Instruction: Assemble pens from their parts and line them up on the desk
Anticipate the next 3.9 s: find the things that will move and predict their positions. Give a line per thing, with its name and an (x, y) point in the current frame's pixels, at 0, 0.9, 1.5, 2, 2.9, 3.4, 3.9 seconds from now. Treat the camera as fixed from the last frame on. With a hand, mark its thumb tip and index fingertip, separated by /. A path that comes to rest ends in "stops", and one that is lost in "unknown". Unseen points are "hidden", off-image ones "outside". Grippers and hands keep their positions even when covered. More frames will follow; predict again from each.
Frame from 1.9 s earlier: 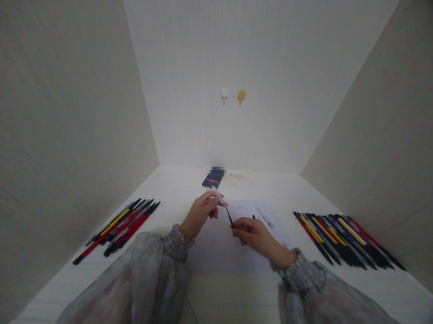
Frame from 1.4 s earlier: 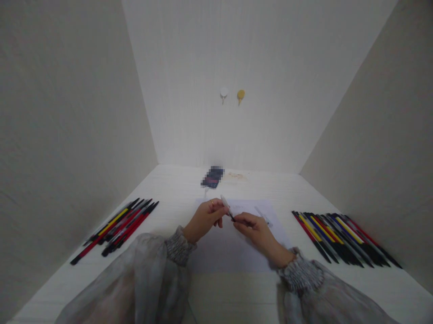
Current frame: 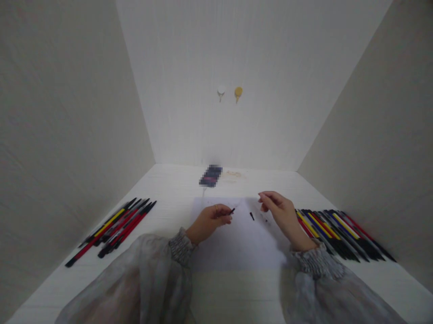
black ink refill: (233, 211) (224, 206) (222, 209) stops
small black pen clicker: (252, 216) (251, 214) (232, 217) stops
small clear pen mechanism piece: (266, 221) (266, 221) (266, 221) (255, 218) (238, 213) (235, 213) (233, 216)
right hand: (262, 198)/(258, 198) (253, 216)/(253, 218) (233, 221)/(229, 219) (257, 211)/(257, 215) (242, 212)/(242, 210) (240, 215)/(239, 213) (235, 220)/(234, 217)

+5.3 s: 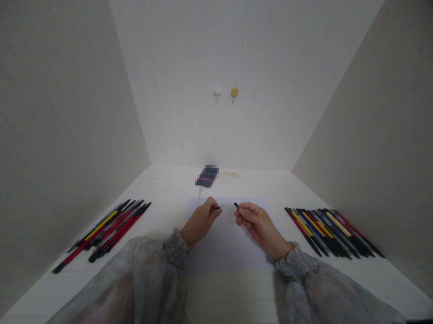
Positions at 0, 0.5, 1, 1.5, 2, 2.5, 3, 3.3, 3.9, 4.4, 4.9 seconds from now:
clear pen: hidden hidden hidden (219, 205) (219, 210) (216, 208) (218, 210) (216, 209) (214, 207) (216, 210) (219, 214)
small black pen clicker: (236, 205) (234, 207) (234, 210) (229, 213) (222, 213) (221, 211) (220, 212) (222, 215) hidden hidden hidden
clear upper pen barrel with clip: hidden hidden hidden hidden (245, 208) (241, 213) (238, 221) (235, 221) (233, 217) (236, 216) (239, 217)
left hand: (221, 209)/(218, 212) (221, 209)/(218, 212) (219, 210)/(218, 211) (226, 214)/(224, 208) (227, 216)/(226, 218) (223, 211)/(223, 214) (224, 215)/(224, 216) (225, 219)/(229, 215) (222, 210)/(220, 201) (218, 208)/(216, 207) (218, 214)/(219, 212)
right hand: (242, 211)/(240, 208) (240, 213)/(238, 210) (239, 213)/(238, 210) (235, 217)/(234, 213) (244, 210)/(244, 207) (244, 215)/(242, 216) (234, 223)/(232, 223) (232, 225)/(230, 224) (234, 219)/(232, 218) stops

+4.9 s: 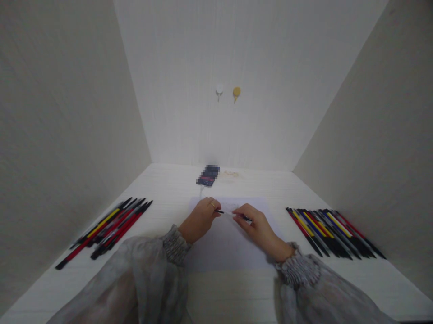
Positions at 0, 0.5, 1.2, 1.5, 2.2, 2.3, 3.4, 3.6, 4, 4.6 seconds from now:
clear pen: (221, 213) (224, 217) (229, 212) (232, 209) (233, 210) (233, 210) (236, 204) (241, 204) (268, 202) (270, 214)
black ink refill: (221, 212) (225, 217) (228, 212) (232, 209) (231, 209) (231, 209) (233, 204) (236, 204) hidden hidden
clear upper pen barrel with clip: (240, 216) (239, 219) (243, 216) (248, 214) (248, 215) (249, 215) (250, 205) (256, 203) (271, 196) (278, 202)
left hand: (219, 213)/(220, 211) (222, 219)/(224, 210) (225, 218)/(220, 198) (213, 195)/(214, 202) (216, 203)/(213, 201) (215, 202)/(211, 202) (218, 204)/(213, 202) (221, 207)/(218, 207) (219, 203)/(218, 204) (218, 206)/(217, 208)
right hand: (237, 218)/(232, 215) (235, 218)/(228, 218) (239, 218)/(236, 214) (243, 215)/(241, 212) (240, 219)/(242, 209) (242, 216)/(244, 212) (253, 203)/(252, 208) (253, 202)/(251, 202) (277, 190)/(272, 194) (280, 195)/(275, 195)

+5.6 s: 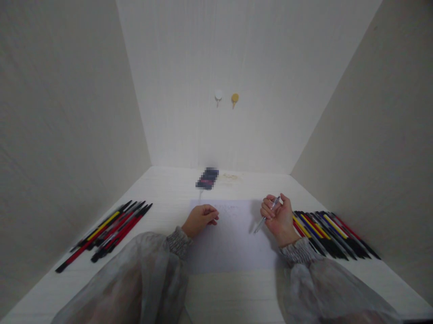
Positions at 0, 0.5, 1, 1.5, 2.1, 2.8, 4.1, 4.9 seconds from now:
clear pen: (268, 214) (261, 215) (253, 210) (252, 212) (254, 211) (262, 207) (267, 207) (287, 223)
clear upper pen barrel with clip: (275, 203) (271, 210) (265, 207) (261, 210) (262, 207) (270, 196) (265, 192) hidden
right hand: (278, 196)/(272, 199) (274, 194)/(275, 207) (247, 206)/(247, 207) (240, 213)/(242, 217) (243, 213)/(247, 218) (252, 202)/(253, 210) (268, 193)/(261, 197) (288, 223)/(288, 220)

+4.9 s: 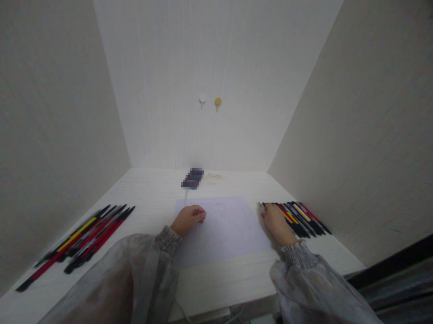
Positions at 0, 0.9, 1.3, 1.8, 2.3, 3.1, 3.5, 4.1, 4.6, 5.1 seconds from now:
clear pen: (265, 212) (272, 221) stops
red pen barrel with black end: hidden hidden hidden hidden (99, 238) (171, 219) (201, 204) (213, 199) (209, 202) (210, 211)
black pen grip with refill: hidden hidden hidden hidden (119, 217) (179, 192) (185, 192) (193, 200) stops
left hand: (205, 214)/(205, 216) (205, 214)/(205, 216) (205, 207)/(204, 209) (185, 208)/(185, 209) (116, 227)/(117, 225) (180, 200)/(177, 202) (192, 194)/(191, 193) (192, 197)/(190, 204) (188, 195)/(188, 207) (189, 194)/(191, 202)
right hand: (266, 213)/(266, 211) (268, 211)/(267, 212) (220, 202)/(223, 207) (208, 208)/(211, 215) (207, 210)/(207, 215) (205, 209)/(203, 215) (205, 206)/(202, 209) (219, 195)/(219, 200) (216, 202)/(216, 205) (215, 203)/(213, 213)

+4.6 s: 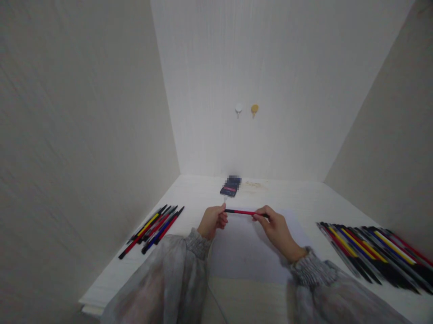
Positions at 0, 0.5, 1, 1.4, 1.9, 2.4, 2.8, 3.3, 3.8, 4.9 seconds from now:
red pen barrel with black end: (249, 213) (250, 223) (251, 221) (252, 219) (252, 220) (253, 218) (252, 219) (255, 221) (271, 211) (280, 219)
black pen grip with refill: (228, 211) (230, 211) (232, 212) (234, 212) (233, 212) (233, 212) (232, 210) (232, 210) (229, 210) (236, 219)
left hand: (227, 203)/(228, 215) (228, 203)/(230, 211) (230, 204)/(231, 213) (231, 205)/(233, 212) (231, 205)/(233, 211) (230, 205)/(232, 211) (230, 205)/(231, 210) (228, 204)/(230, 209) (225, 203)/(226, 208) (235, 209)/(234, 216)
right hand: (256, 215)/(256, 217) (256, 215)/(253, 226) (258, 218)/(255, 219) (258, 223)/(259, 221) (257, 221)/(258, 219) (258, 222)/(260, 220) (258, 223)/(260, 221) (259, 225)/(262, 223) (278, 210)/(280, 207) (286, 218)/(284, 217)

